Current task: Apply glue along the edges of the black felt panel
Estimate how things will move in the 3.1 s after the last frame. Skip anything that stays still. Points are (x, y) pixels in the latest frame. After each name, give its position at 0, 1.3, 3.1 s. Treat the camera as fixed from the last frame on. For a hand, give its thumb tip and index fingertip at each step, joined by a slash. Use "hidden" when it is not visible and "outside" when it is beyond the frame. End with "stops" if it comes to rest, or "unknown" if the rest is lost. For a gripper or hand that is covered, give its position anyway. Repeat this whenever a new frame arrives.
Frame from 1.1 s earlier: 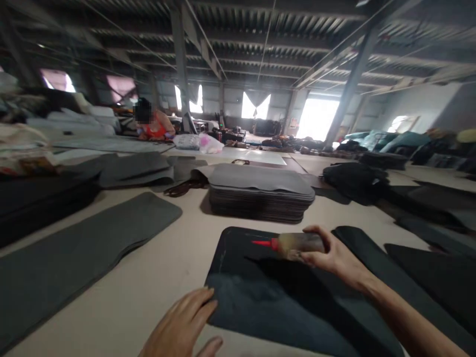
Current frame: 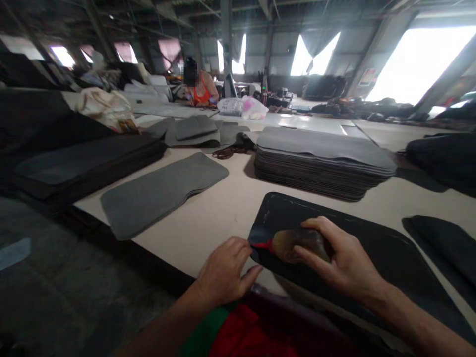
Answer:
glue squeeze bottle with red nozzle: (296, 246) (301, 254) outside
right hand: (298, 246)/(302, 231) (301, 255)/(303, 244) outside

